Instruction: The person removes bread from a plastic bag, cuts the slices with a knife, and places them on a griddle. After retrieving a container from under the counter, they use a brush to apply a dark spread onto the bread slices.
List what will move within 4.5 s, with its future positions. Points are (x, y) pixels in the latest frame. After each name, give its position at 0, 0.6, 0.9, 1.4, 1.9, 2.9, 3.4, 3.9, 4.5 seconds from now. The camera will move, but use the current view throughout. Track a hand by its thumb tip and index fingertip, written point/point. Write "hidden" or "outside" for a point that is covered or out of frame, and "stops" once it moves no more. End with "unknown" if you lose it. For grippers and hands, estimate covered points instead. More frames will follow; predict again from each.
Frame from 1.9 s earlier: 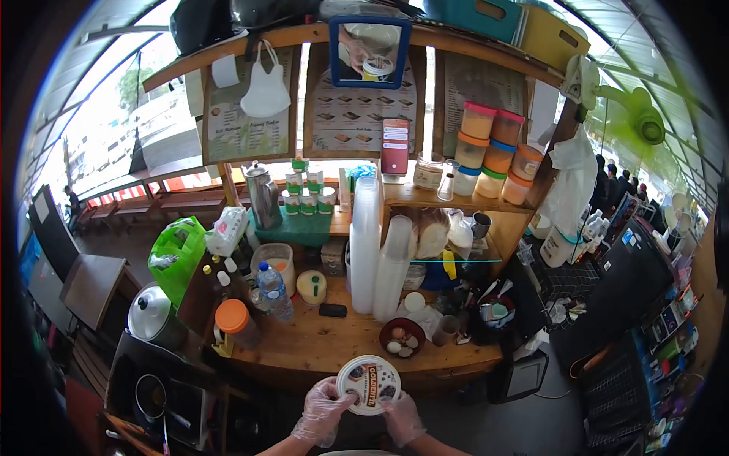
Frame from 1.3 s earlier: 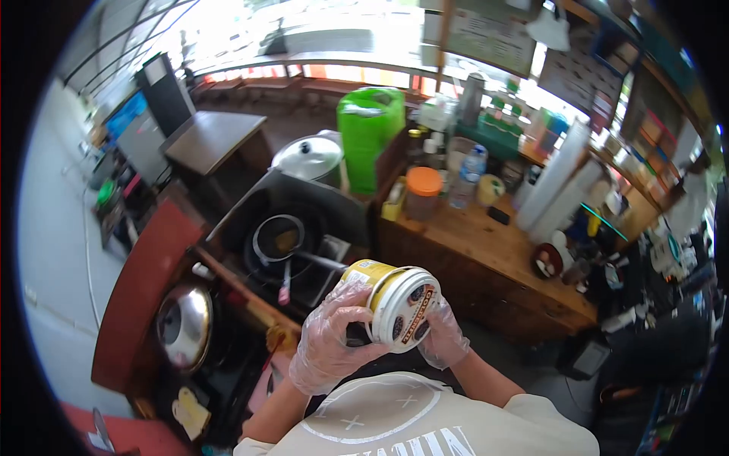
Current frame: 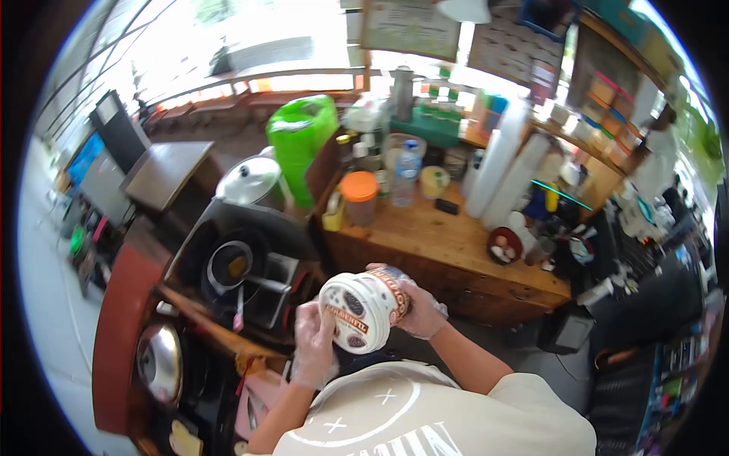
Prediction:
chocolate spread tub: (382, 299) (434, 320) (428, 316) (389, 319) (334, 339) (297, 380) (297, 347) (241, 349) (248, 409)
white tub lid: (352, 313) (412, 320) (398, 327) (367, 341) (269, 415) (265, 391) stops
small red spreading brush: hidden hidden hidden hidden (234, 378) (249, 362) (249, 365) (219, 446) (159, 429)
left hand: (335, 312)/(330, 298) (429, 322)/(429, 293) (414, 326)/(423, 296) (363, 345)/(330, 347) (274, 413)/(266, 408) (246, 373)/(247, 373) (245, 376)/(249, 376) outside/(229, 453) (162, 443)/(162, 440)
right hand: (391, 298)/(374, 274) (435, 351)/(422, 295) (427, 346)/(412, 299) (393, 297)/(375, 310) (330, 320)/(317, 333) (296, 364)/(286, 365) (281, 320)/(275, 338) (226, 327)/(221, 354) (234, 394)/(233, 408)

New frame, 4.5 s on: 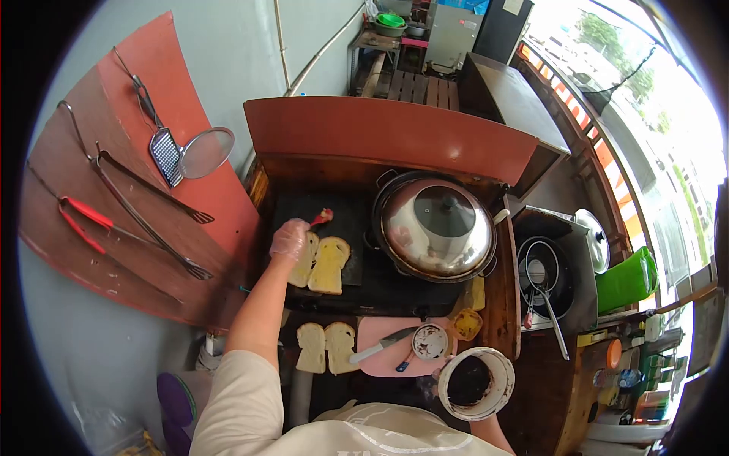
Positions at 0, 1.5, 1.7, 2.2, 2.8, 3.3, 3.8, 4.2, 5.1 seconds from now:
chocolate spread tub: (475, 383) (414, 351) (407, 345) (379, 315) (372, 323) (395, 354) (389, 343) (391, 338) (407, 337)
small red spreading brush: (318, 220) (419, 349) (417, 354) (367, 330) (313, 253) (322, 275) (324, 260) (316, 255) (312, 260)
left hand: (298, 228)/(301, 225) (401, 358)/(401, 353) (402, 364)/(404, 354) (351, 346)/(353, 340) (298, 267)/(302, 256) (296, 287)/(305, 282) (304, 265)/(310, 260) (296, 258)/(302, 255) (290, 261)/(298, 258)
right hand: (482, 362)/(456, 359) (442, 320)/(420, 320) (440, 316)/(416, 317) (410, 302)/(382, 297) (400, 314)/(376, 308) (423, 344)/(406, 341) (416, 342)/(395, 343) (407, 353)/(408, 346) (425, 339)/(397, 328)

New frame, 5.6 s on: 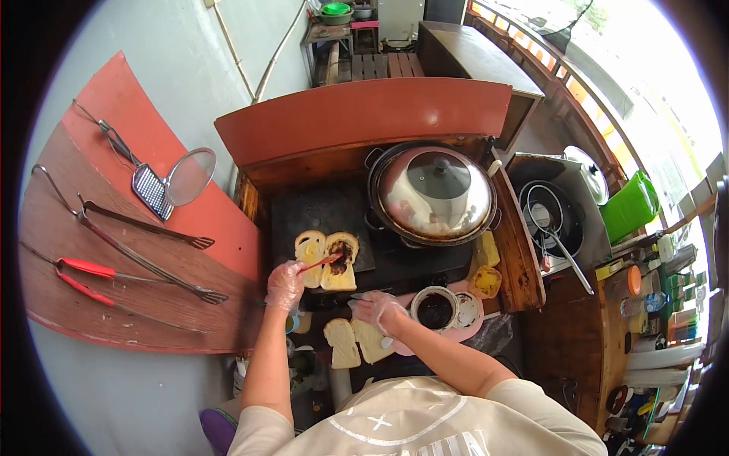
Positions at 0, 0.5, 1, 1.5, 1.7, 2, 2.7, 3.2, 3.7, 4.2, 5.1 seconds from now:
small red spreading brush: (322, 262) (323, 252) (319, 268) (324, 289) (312, 283) (307, 273) (322, 235) (330, 245) (307, 255) (318, 293) (442, 303)
left hand: (300, 270)/(306, 266) (302, 256)/(309, 251) (299, 276)/(306, 272) (301, 303)/(307, 297) (301, 299)/(301, 294) (302, 287)/(300, 285) (307, 241)/(304, 243) (309, 246)/(307, 246) (302, 268)/(300, 268) (311, 313)/(309, 311) (433, 308)/(432, 308)
right hand: (364, 294)/(361, 294) (352, 291)/(346, 286) (354, 285)/(351, 281) (353, 280)/(351, 280) (353, 281)/(351, 280) (352, 282)/(349, 279) (347, 280)/(346, 283) (348, 280)/(346, 283) (346, 280)/(346, 282) (362, 285)/(356, 286) (455, 314)/(460, 312)

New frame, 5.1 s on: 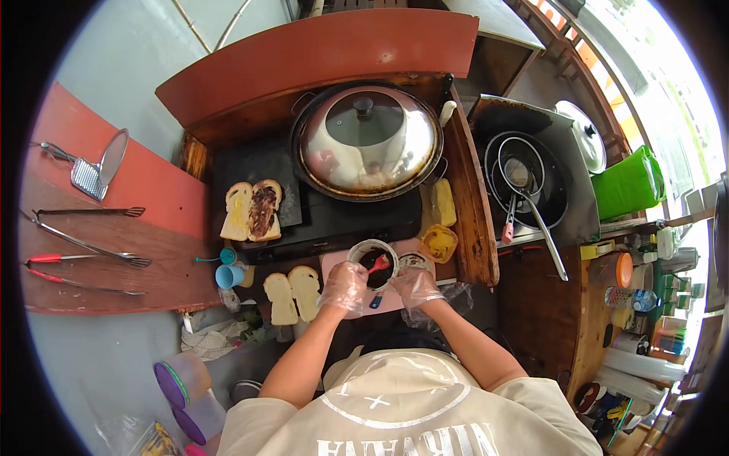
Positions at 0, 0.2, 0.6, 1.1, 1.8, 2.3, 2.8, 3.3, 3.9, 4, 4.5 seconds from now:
small red spreading brush: (376, 266) (373, 268) (267, 250) (244, 234) (242, 225) (241, 242) (236, 242) (257, 234) (230, 221) (236, 235) (238, 234)
left hand: (364, 271)/(364, 270) (359, 277)/(358, 275) (260, 265)/(260, 258) (225, 234)/(229, 233) (231, 238)/(234, 233) (228, 254)/(230, 249) (230, 248)/(232, 244) (248, 247)/(249, 240) (225, 240)/(225, 235) (230, 249)/(230, 244) (233, 254)/(233, 248)
right hand: (389, 279)/(399, 277) (389, 279)/(399, 278) (380, 289)/(389, 289) (280, 242)/(279, 241) (285, 235)/(283, 235) (284, 229)/(279, 228) (285, 232)/(280, 232) (283, 231)/(281, 227) (285, 228)/(280, 227) (281, 230)/(277, 227) (288, 229)/(285, 227)

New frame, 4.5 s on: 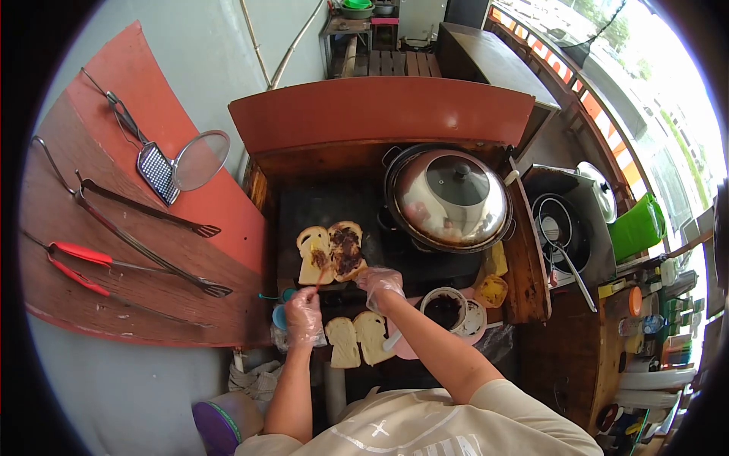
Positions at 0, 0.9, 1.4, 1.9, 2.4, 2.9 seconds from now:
small red spreading brush: (321, 275) (447, 308) (445, 311) (332, 237) (327, 254) (309, 281)
left hand: (313, 294)/(313, 288) (437, 314)/(435, 312) (430, 324)/(429, 321) (320, 249)/(324, 241) (318, 257)/(321, 251) (300, 299)/(302, 291)
right hand: (364, 274)/(360, 272) (479, 308)/(478, 310) (470, 316)/(469, 312) (457, 342)/(458, 345) (386, 323)/(384, 317) (330, 308)/(327, 303)

